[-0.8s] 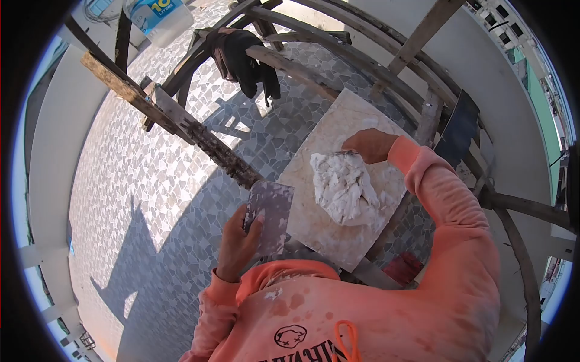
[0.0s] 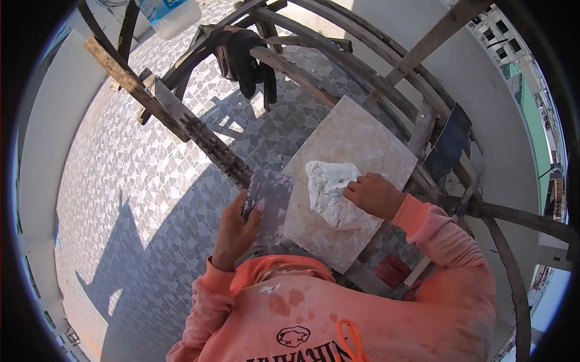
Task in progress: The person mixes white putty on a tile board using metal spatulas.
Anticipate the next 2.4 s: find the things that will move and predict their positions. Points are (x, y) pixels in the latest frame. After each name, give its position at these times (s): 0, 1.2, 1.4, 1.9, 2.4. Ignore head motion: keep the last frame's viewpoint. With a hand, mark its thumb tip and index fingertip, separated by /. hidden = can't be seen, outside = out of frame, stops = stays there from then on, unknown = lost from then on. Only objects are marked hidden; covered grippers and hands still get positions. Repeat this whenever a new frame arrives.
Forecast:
wide putty-stained metal spatula: (269, 205) (263, 216) (273, 211) (270, 213) (263, 223)
small shiny metal spatula: (339, 190) (332, 189) (339, 193) (343, 201) (346, 213)
left hand: (260, 209)/(259, 198) (253, 221)/(249, 215) (264, 212)/(260, 209) (262, 211)/(262, 201) (254, 219)/(256, 212)
right hand: (359, 198)/(353, 193) (345, 200)/(342, 198) (347, 216)/(346, 213) (344, 221)/(342, 211) (335, 227)/(339, 217)

